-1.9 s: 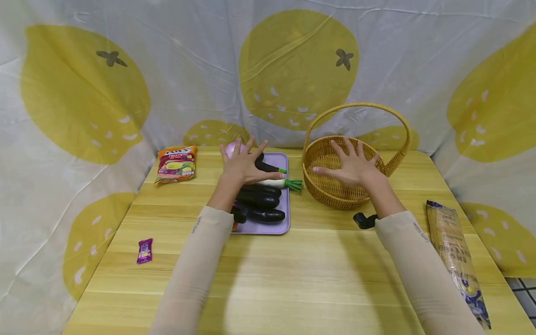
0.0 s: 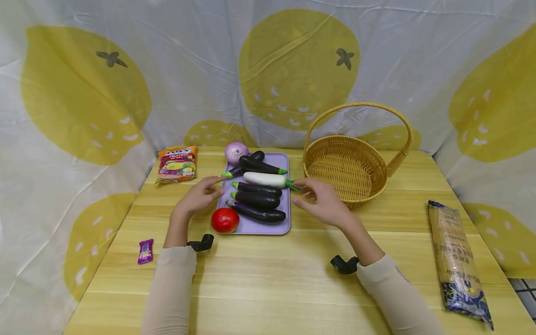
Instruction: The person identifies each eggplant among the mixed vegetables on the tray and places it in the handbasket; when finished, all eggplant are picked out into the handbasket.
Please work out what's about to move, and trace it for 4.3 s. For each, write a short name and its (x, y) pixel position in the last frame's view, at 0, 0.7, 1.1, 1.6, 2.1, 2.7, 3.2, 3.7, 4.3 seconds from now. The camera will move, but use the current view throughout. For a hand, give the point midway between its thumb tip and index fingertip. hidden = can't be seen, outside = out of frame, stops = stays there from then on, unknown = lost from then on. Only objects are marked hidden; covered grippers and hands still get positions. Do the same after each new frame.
dark eggplant with green stem: (257, 200) (257, 200) (257, 200) (255, 198) (258, 193) (276, 185) (310, 175) (341, 164) (340, 161)
right hand: (287, 194) (268, 198) (260, 200) (259, 201) (268, 195) (290, 188) (323, 180) (353, 168) (352, 162)

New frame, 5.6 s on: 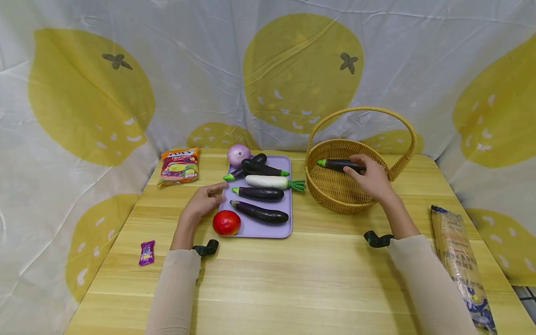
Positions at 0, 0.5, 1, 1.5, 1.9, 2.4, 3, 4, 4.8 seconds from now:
long purple eggplant with dull stem: (260, 213) (260, 213) (260, 213) (260, 213) (260, 213) (260, 213) (258, 212) (258, 210) (281, 196)
right hand: (343, 163) (327, 172) (305, 184) (283, 199) (274, 205) (267, 211) (260, 214) (261, 214) (285, 199)

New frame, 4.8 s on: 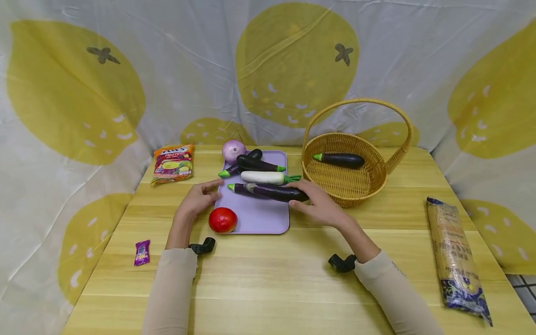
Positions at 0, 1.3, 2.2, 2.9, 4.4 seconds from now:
long purple eggplant with dull stem: (277, 193) (341, 165) stops
right hand: (282, 195) (345, 166) (341, 165) (331, 163) (268, 191)

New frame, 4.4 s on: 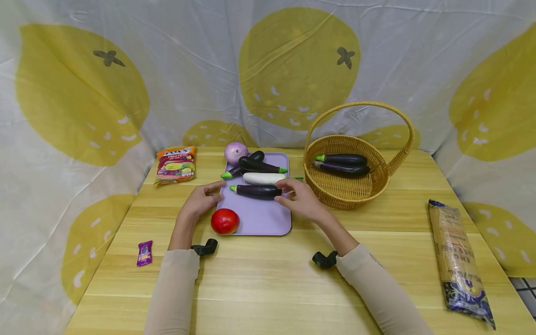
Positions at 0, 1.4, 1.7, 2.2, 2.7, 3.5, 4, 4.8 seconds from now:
dark eggplant with green stem: (257, 191) (253, 198) (252, 197) (257, 193) (267, 188) (308, 173) (335, 169) (336, 175)
right hand: (270, 192) (258, 196) (257, 196) (262, 194) (274, 188) (316, 175) (343, 170) (344, 175)

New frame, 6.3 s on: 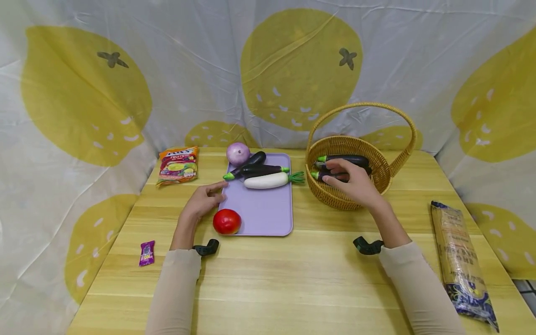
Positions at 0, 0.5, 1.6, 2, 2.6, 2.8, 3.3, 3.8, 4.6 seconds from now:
dark eggplant with green stem: (263, 170) (263, 170) (263, 170) (262, 170) (255, 177) (255, 178) (254, 179) (259, 167) (284, 165)
right hand: (320, 172) (286, 175) (265, 165) (265, 167) (261, 172) (260, 174) (258, 176) (264, 166) (291, 164)

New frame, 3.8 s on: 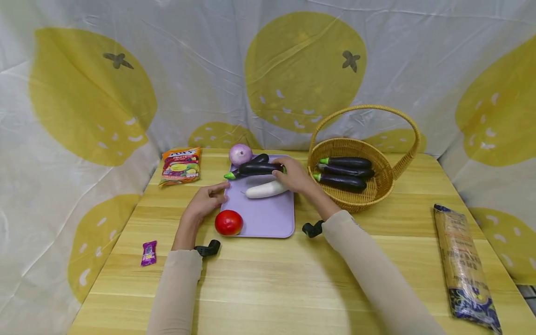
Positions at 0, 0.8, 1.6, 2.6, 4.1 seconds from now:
dark eggplant with green stem: (261, 168) (287, 166) (333, 171) (343, 187) (339, 191)
right hand: (266, 168) (294, 166) (341, 173) (349, 187) (321, 174)

